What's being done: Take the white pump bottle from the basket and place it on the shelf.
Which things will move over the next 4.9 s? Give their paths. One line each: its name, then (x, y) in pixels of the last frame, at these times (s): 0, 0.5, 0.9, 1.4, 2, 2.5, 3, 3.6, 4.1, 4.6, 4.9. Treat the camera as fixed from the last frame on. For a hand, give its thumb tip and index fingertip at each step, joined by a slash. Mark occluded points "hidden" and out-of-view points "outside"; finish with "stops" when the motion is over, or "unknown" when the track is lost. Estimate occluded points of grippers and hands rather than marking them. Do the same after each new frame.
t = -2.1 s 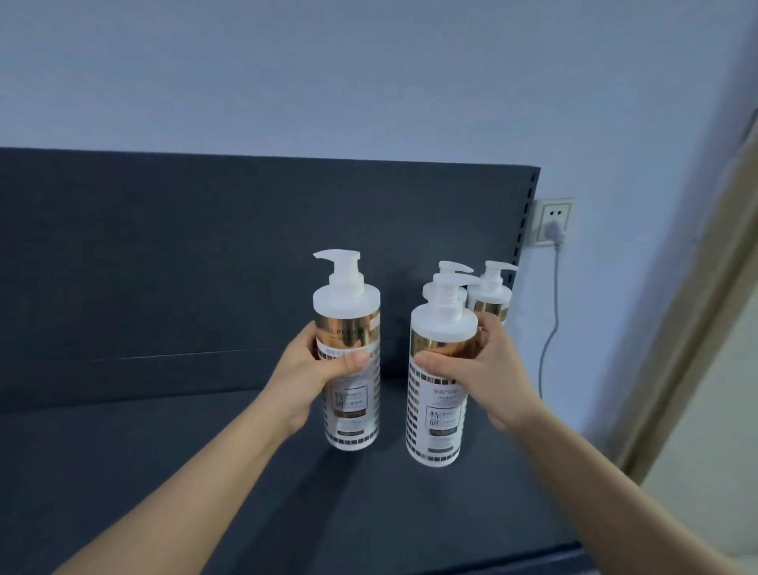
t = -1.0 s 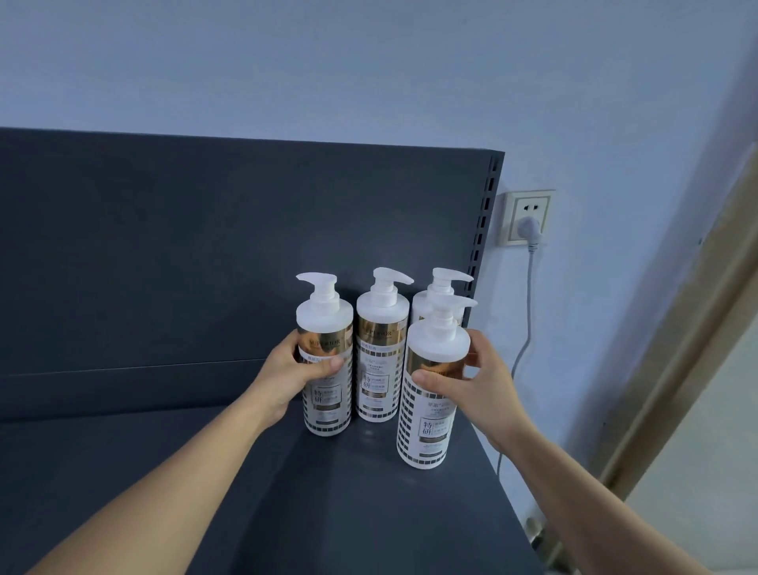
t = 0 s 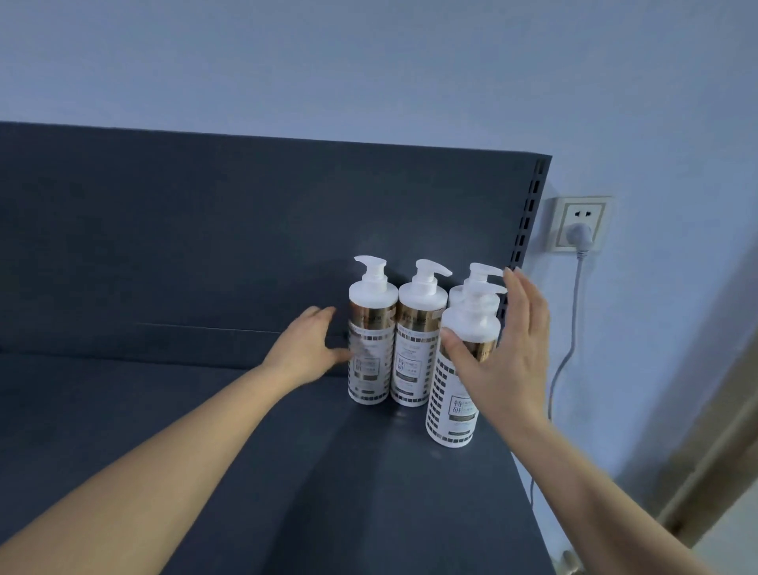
left hand: (356, 349)/(334, 303) (163, 424)/(144, 369) outside outside outside outside outside outside outside outside outside
right hand: (445, 329)/(506, 273) (249, 421)/(249, 355) outside outside outside outside outside outside outside outside outside

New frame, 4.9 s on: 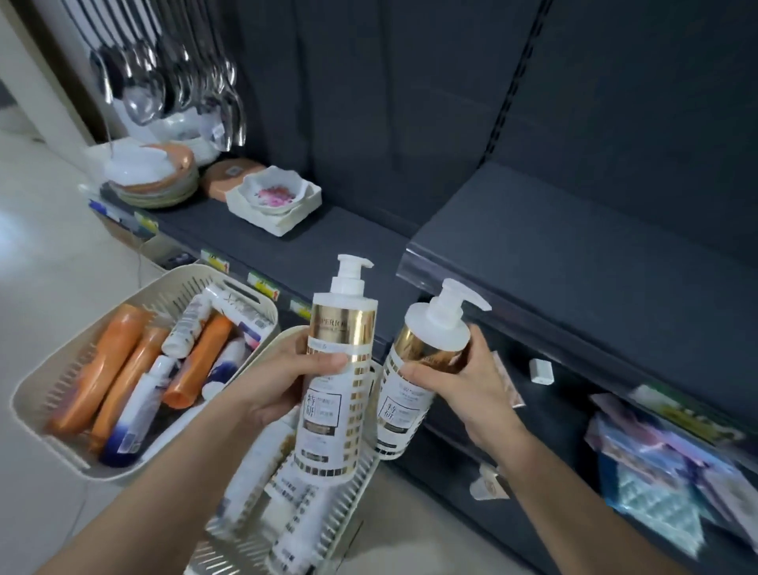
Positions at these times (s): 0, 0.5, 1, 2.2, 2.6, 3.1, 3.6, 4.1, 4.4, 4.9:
white and gold pump bottle: (335, 379) (728, 418) outside outside outside outside outside outside stops
white and gold pump bottle: (417, 377) (711, 413) outside outside outside outside outside outside stops
left hand: (354, 373)/(357, 345) outside/(685, 334) outside outside outside outside outside outside outside (718, 404)/(690, 324)
right hand: (403, 373)/(434, 328) outside outside outside outside outside outside outside outside outside

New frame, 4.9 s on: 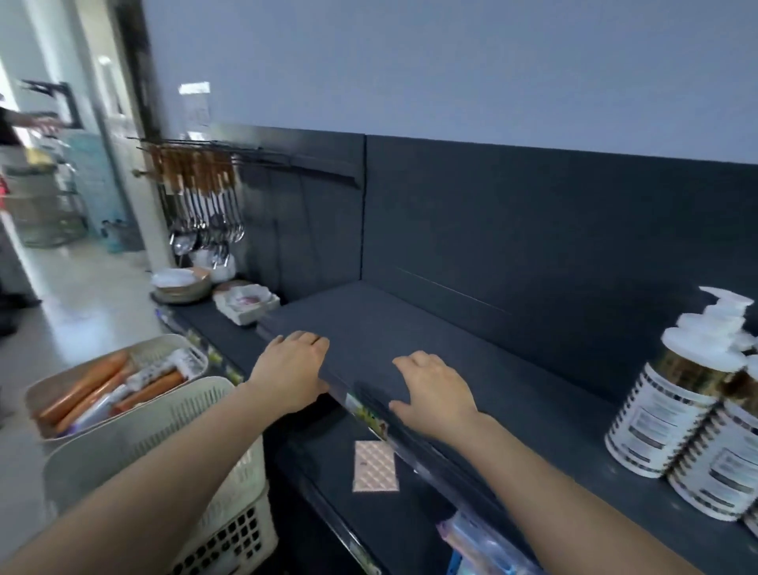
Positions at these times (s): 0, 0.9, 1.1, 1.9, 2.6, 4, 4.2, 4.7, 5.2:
white and gold pump bottle: hidden (190, 486) (190, 486) (190, 486) (172, 501) (159, 376) (161, 354) (278, 360) (556, 427)
white and gold pump bottle: hidden (174, 500) (174, 500) (192, 492) (193, 444) (197, 380) (204, 379) (347, 425) (705, 542)
left hand: (330, 379)/(328, 337) (102, 438)/(104, 416) (121, 449)/(120, 433) (174, 526)/(172, 521) (188, 458)/(195, 455) (165, 377)/(177, 344) (168, 357)/(188, 320) (285, 361)/(329, 314) (587, 449)/(594, 360)
right hand: (388, 396)/(395, 359) (166, 431)/(179, 407) (184, 437)/(196, 424) (210, 475)/(225, 472) (179, 441)/(212, 427) (185, 390)/(229, 357) (198, 384)/(238, 351) (334, 418)/(394, 374) (673, 524)/outside

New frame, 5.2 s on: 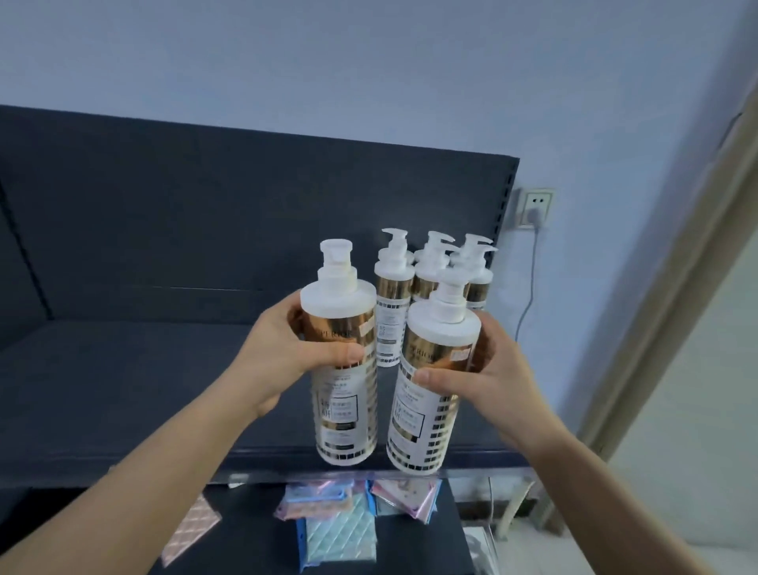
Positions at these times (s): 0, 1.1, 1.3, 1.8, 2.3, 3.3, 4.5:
white and gold pump bottle: (342, 365) (436, 328) (434, 326) (431, 332) stops
white and gold pump bottle: (431, 382) (471, 340) (468, 340) (469, 339) (470, 337) (472, 348) (472, 348)
left hand: (365, 368)/(346, 304) (460, 326)/(443, 285) (461, 324)/(441, 281) (445, 343)/(432, 304) (444, 344)/(430, 304) (260, 433)/(236, 392) outside
right hand: (417, 383)/(441, 320) (472, 336)/(479, 295) (469, 335)/(477, 292) (469, 332)/(482, 300) (472, 331)/(482, 298) (326, 417)/(315, 354) outside

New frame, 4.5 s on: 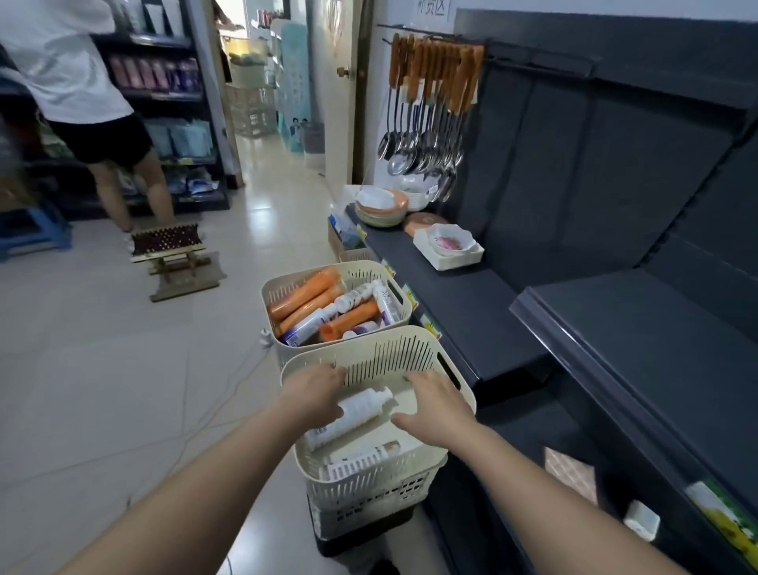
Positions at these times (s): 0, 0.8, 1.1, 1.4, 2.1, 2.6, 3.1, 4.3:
white and gold pump bottle: (347, 418) (347, 418) (350, 416) (350, 416) (366, 391) (394, 352) (553, 444) hidden
white and gold pump bottle: (359, 462) (362, 463) (359, 473) (352, 457) (390, 417) (421, 404) (633, 531) hidden
left hand: (341, 406)/(341, 374) (340, 429)/(351, 405) (342, 441)/(342, 395) (349, 423)/(339, 404) (382, 366)/(380, 392) (423, 317)/(431, 345) (614, 461)/(614, 431) unknown
right hand: (393, 410)/(401, 374) (395, 455)/(407, 451) (378, 449)/(388, 459) (366, 419)/(390, 446) (405, 377)/(398, 388) (438, 351)/(443, 363) (663, 470)/(701, 459) unknown

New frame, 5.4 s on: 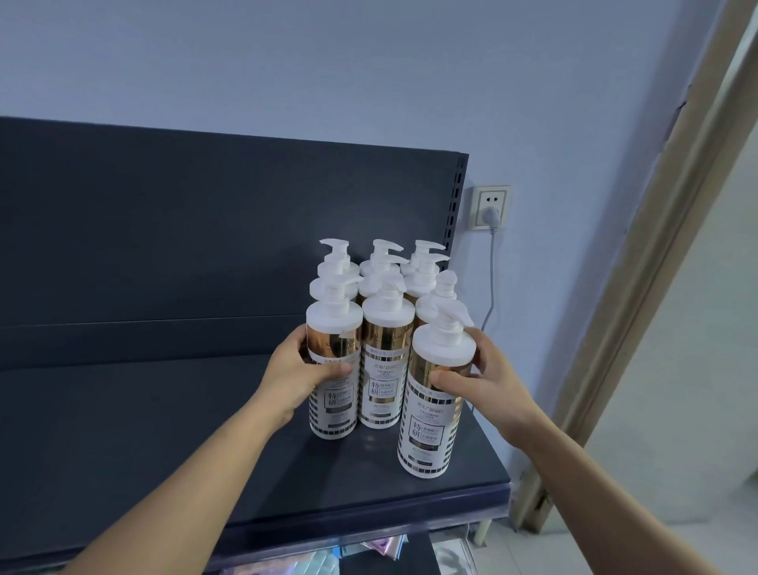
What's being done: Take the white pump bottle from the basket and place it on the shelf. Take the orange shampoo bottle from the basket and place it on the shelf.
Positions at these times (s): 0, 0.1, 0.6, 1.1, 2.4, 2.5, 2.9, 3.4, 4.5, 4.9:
left hand: (352, 370)/(334, 335) (352, 371)/(333, 336) (350, 371)/(334, 339) (341, 390)/(317, 348) unknown
right hand: (429, 381)/(442, 333) (414, 395)/(446, 341) (431, 391)/(452, 345) (444, 389)/(493, 348) outside unknown

